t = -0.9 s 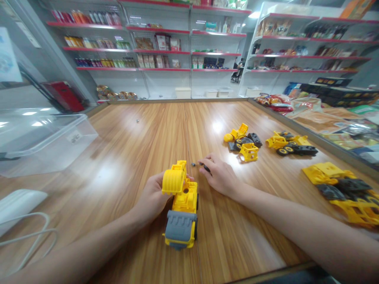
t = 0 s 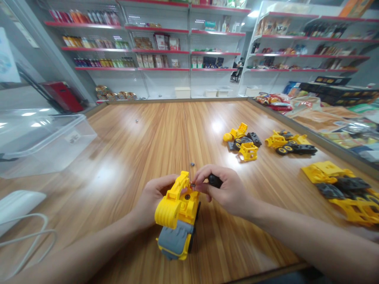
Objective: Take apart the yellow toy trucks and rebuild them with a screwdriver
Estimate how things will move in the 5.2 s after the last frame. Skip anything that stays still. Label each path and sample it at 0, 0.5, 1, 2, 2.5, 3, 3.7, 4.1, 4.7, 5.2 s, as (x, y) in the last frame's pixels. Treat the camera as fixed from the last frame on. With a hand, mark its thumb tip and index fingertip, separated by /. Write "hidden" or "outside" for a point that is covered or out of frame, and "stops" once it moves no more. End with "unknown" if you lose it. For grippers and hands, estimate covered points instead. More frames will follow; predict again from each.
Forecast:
yellow toy excavator truck: (179, 215) (180, 217) (184, 219) (186, 222) (187, 223) (186, 223) (184, 215) (183, 218) (181, 225) (182, 226)
small black screwdriver: (213, 181) (211, 184) (211, 184) (211, 186) (209, 175) (208, 179) (205, 183) (203, 188) (204, 193) (204, 193)
small grey screw: (193, 185) (192, 188) (191, 187) (193, 190) (192, 190) (191, 191) (187, 185) (189, 188) (191, 192) (191, 193)
left hand: (184, 192)/(186, 189) (185, 193)/(186, 192) (188, 200)/(190, 191) (190, 198)/(190, 192) (188, 197)/(189, 190) (189, 196)/(190, 190) (185, 192)/(187, 186) (187, 193)/(189, 190) (188, 198)/(191, 193) (190, 199)/(192, 194)
right hand: (197, 188)/(200, 186) (197, 190)/(195, 188) (195, 189)/(195, 187) (202, 193)/(195, 188) (205, 170)/(206, 171) (203, 175)/(204, 178) (197, 188)/(197, 186) (198, 193)/(196, 191) (200, 197)/(197, 195) (201, 197)/(197, 196)

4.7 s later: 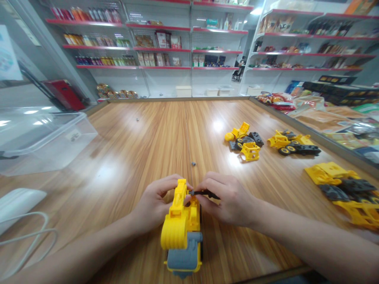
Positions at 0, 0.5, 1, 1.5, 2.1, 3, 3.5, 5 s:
yellow toy excavator truck: (182, 226) (183, 227) (184, 227) (184, 227) (185, 227) (183, 230) (183, 207) (189, 181)
small black screwdriver: (205, 193) (205, 194) (206, 193) (206, 194) (206, 195) (211, 191) (213, 169) (219, 169)
small grey screw: (192, 192) (193, 194) (192, 193) (192, 193) (192, 193) (192, 192) (185, 176) hidden
small grey screw: (194, 164) (194, 164) (194, 164) (194, 164) (194, 164) (194, 164) (194, 164) (202, 164)
left hand: (189, 198)/(192, 193) (191, 200)/(193, 194) (190, 199)/(192, 194) (190, 199)/(192, 193) (190, 200)/(193, 193) (189, 197)/(193, 190) (184, 182)/(184, 174) (176, 182)/(180, 162)
right hand: (201, 197)/(198, 196) (202, 198)/(199, 197) (200, 197)/(200, 197) (201, 196)/(200, 197) (199, 198)/(200, 199) (197, 196)/(195, 195) (209, 171)/(203, 161) (210, 170)/(204, 169)

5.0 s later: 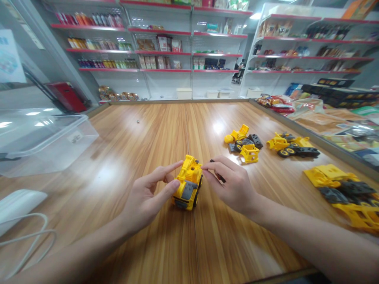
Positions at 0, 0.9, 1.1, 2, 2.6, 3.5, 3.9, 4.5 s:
yellow toy excavator truck: (188, 183) (193, 196) (193, 197) (195, 195) (194, 196) (197, 203) stops
small black screwdriver: (218, 171) (219, 179) (219, 178) (219, 175) (216, 184) (213, 188) (210, 187) (207, 189)
small grey screw: (201, 166) (200, 180) (200, 180) (200, 179) (200, 179) (198, 187) (197, 186) hidden
left hand: (175, 184)/(179, 164) (179, 200)/(190, 177) (179, 202)/(190, 178) (180, 203)/(189, 179) (178, 204)/(188, 178) (188, 231)/(190, 193) (187, 232)/(189, 193) (189, 236)/(191, 185)
right hand: (209, 172)/(203, 171) (205, 181)/(201, 178) (204, 183)/(203, 178) (204, 180)/(209, 162) (208, 184)/(204, 183) (207, 192)/(201, 188) (205, 191)/(200, 187) (205, 194)/(202, 193)

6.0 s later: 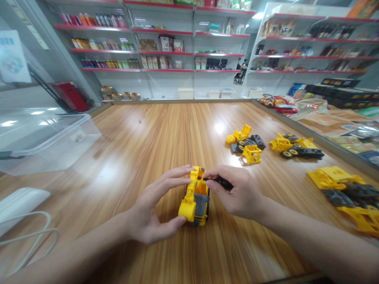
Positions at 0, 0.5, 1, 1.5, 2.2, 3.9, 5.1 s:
yellow toy excavator truck: (195, 197) (188, 179) (187, 176) (193, 172) (194, 178) (174, 136) (175, 136)
small black screwdriver: (221, 181) (219, 176) (217, 181) (221, 172) (215, 183) (194, 141) (252, 132)
left hand: (182, 219)/(191, 183) (179, 187)/(177, 165) (174, 181)/(176, 162) (183, 194)/(178, 161) (187, 201)/(189, 182) (170, 148)/(162, 131) (265, 163)/(250, 139)
right hand: (211, 182)/(206, 179) (209, 182)/(207, 171) (206, 184)/(206, 166) (214, 170)/(212, 167) (211, 187)/(206, 185) (198, 146)/(193, 139) (242, 136)/(243, 135)

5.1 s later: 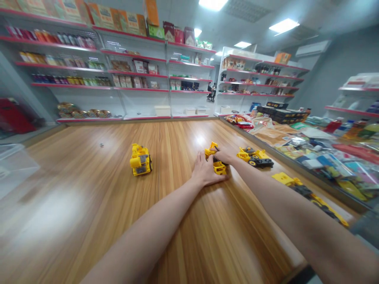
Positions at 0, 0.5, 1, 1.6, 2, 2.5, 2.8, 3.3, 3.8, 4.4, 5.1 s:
small black screwdriver: (217, 149) (206, 161) (189, 179) (214, 202) (208, 193) (207, 179) (211, 191) (201, 197) (205, 195) (210, 192) (198, 195)
pile of yellow and black toy mixer truck parts: (216, 159) (198, 177) (176, 203) (172, 208) stops
left hand: (229, 178)/(215, 156) (210, 206)/(201, 174) (177, 261)/(175, 201) (145, 246)/(139, 244) outside outside outside outside outside outside outside

